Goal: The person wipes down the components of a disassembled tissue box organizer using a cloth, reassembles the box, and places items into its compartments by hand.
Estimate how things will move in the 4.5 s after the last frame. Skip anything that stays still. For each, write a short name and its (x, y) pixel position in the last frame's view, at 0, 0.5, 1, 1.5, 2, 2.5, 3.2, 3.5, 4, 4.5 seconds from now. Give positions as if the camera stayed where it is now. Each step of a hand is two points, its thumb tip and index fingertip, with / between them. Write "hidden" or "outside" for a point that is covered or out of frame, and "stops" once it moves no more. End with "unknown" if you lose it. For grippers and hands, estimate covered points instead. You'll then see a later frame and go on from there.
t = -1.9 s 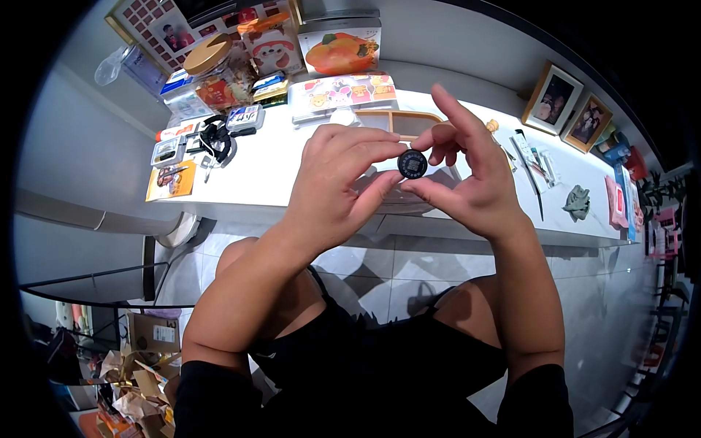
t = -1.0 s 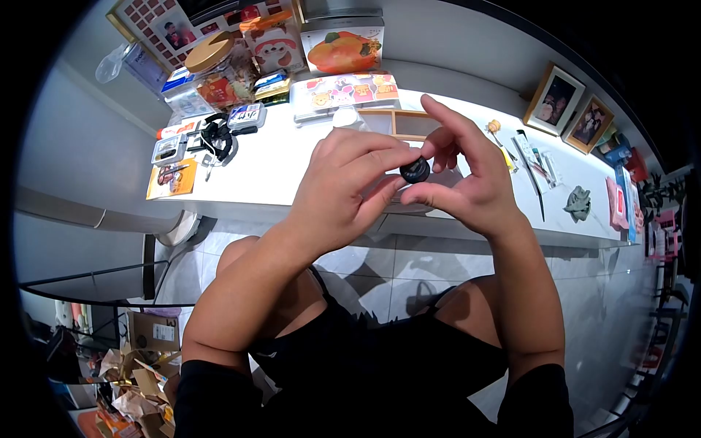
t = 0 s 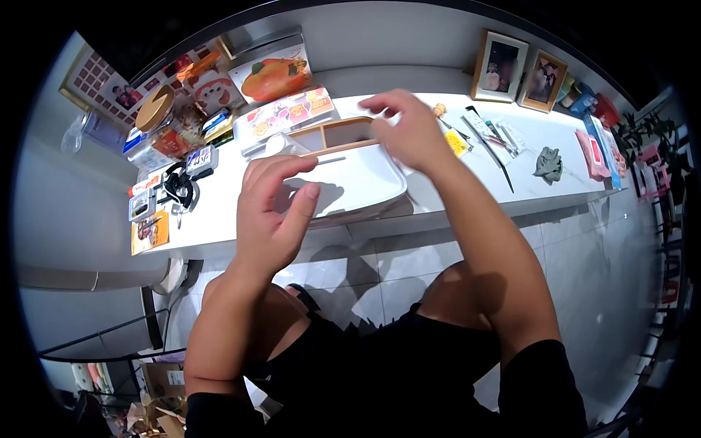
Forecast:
small pink and yellow figurine: (439, 111) (436, 107) (368, 99) (358, 112) (347, 132) (342, 154) (339, 144) (336, 149) (332, 147) (338, 145)
left hand: (315, 188)/(311, 167) (323, 191)/(323, 179) unknown
right hand: (388, 115)/(375, 103) (435, 113)/(438, 100) (368, 112)/(362, 80) (356, 125)/(349, 98) (353, 141)/(348, 123) (348, 158)/(344, 141) (349, 154)/(347, 130) (346, 151)/(346, 128) (342, 151)/(339, 133) (348, 150)/(339, 129)

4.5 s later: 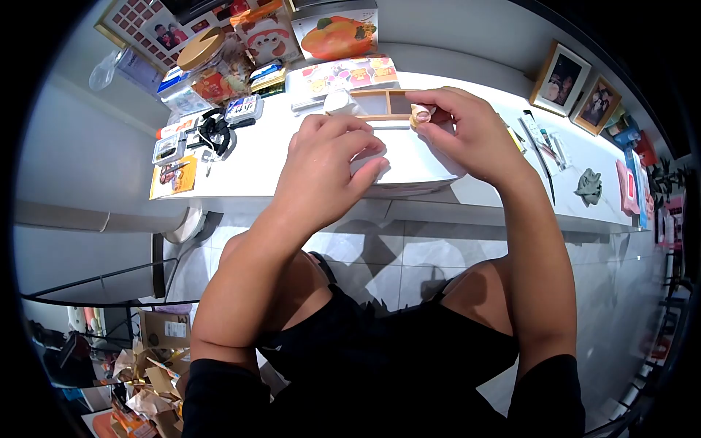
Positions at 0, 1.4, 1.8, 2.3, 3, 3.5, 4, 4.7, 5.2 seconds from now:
small pink and yellow figurine: (421, 115) (433, 108) stops
yellow sachet: hidden hidden (511, 129) (438, 70) (425, 152) stops
thin metal tool: hidden hidden hidden hidden (406, 96) (406, 96) (406, 96) (359, 96) (389, 81)
metal tweezers: hidden hidden hidden (526, 135) (526, 135) (526, 135) (486, 119) (376, 60) (414, 69)
left hand: (378, 165)/(374, 149) (388, 164)/(383, 153) (388, 164)/(382, 152) (392, 164)/(386, 153) (383, 161)/(381, 143) (417, 200)/(422, 166) (381, 101)/(384, 78) (335, 90)/(336, 82) (359, 83)/(365, 75)
right hand: (421, 123)/(413, 100) (454, 102)/(452, 89) (513, 142)/(518, 132) (426, 77)/(430, 81) (448, 135)/(449, 112) (508, 137)/(515, 138) (483, 136)/(491, 138) (381, 82)/(384, 82) (415, 83)/(419, 81)

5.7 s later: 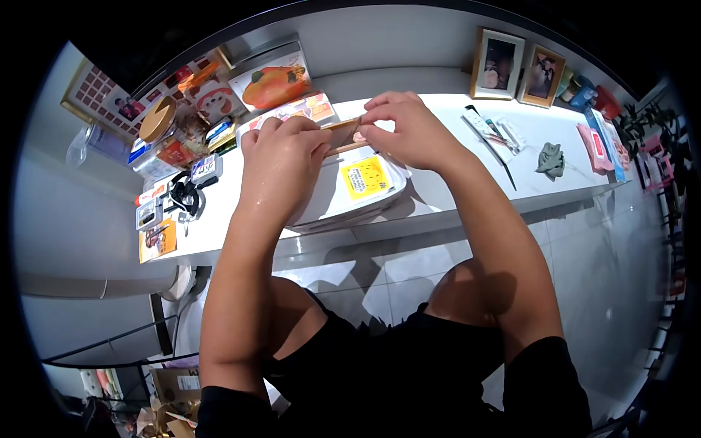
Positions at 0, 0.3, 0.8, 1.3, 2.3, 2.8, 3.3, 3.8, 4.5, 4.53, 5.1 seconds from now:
metal tweezers: (345, 123) (340, 127) (361, 131) stops
white remote control: (489, 135) (489, 135) (484, 131) (470, 134) (449, 91) (261, 118) (283, 124) (291, 124) stops
clear packet of cotton swabs: (497, 138) (497, 138) (498, 119) (497, 101) (460, 170) stops
white folding phone stand: (513, 135) (513, 135) (513, 135) (513, 135) (513, 135) (513, 135) (513, 135) (508, 130) (320, 196) (321, 196) (315, 190)
left hand: (319, 148)/(323, 137) (334, 156)/(335, 142) (314, 158)/(314, 142) (307, 157)/(306, 145) (288, 142)/(283, 123) (240, 108)/(247, 98) (269, 115)/(261, 78) (279, 118)/(267, 83) (234, 124)/(237, 104) (235, 126)/(239, 106) (293, 212)/(286, 175)
right hand: (364, 132)/(365, 126) (355, 135)/(356, 129) (501, 146)/(503, 140) (495, 119)/(498, 119) (455, 125)/(464, 106) (348, 148)/(348, 114) (513, 86)/(507, 85) (507, 136)/(520, 126) (335, 213)/(319, 174) (333, 214)/(318, 174) (466, 106)/(454, 96)

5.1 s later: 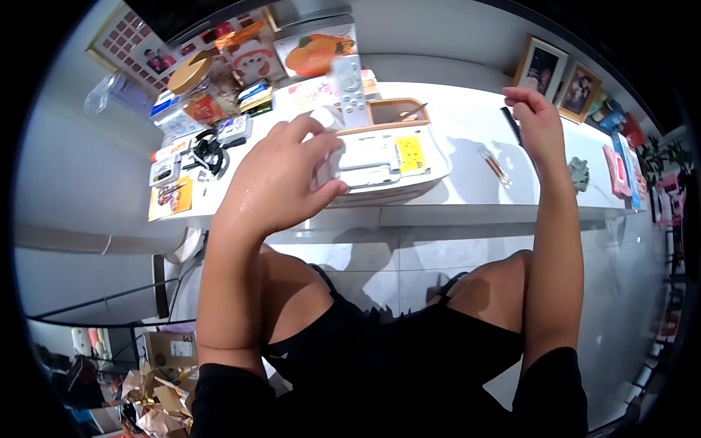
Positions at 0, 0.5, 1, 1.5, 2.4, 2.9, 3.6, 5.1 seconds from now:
clear packet of cotton swabs: (495, 166) (495, 166) (495, 166) (495, 166) hidden hidden (492, 131) hidden
white folding phone stand: (364, 160) (361, 162) (330, 127) (324, 124) (284, 93) (285, 92) (283, 89) (375, 159)
small dark green tube: (530, 136) (529, 134) (448, 101) (408, 112) stops
black tail comb: (514, 126) (514, 126) hidden hidden (447, 53) (402, 78) (410, 77) (410, 77)
left hand: (338, 179)/(335, 140) (338, 186)/(334, 147) (309, 151)/(301, 109) (301, 140)/(293, 100) (263, 100)/(248, 74) (265, 100)/(252, 73) (258, 99)/(246, 71) (351, 163)/(323, 93)
right hand: (513, 106)/(503, 94) (525, 146)/(533, 140) (459, 99)/(458, 88) (484, 84)/(482, 80) (440, 49)/(442, 46) (405, 64)/(404, 75) (484, 146)/(489, 139) (572, 163)/(584, 162)

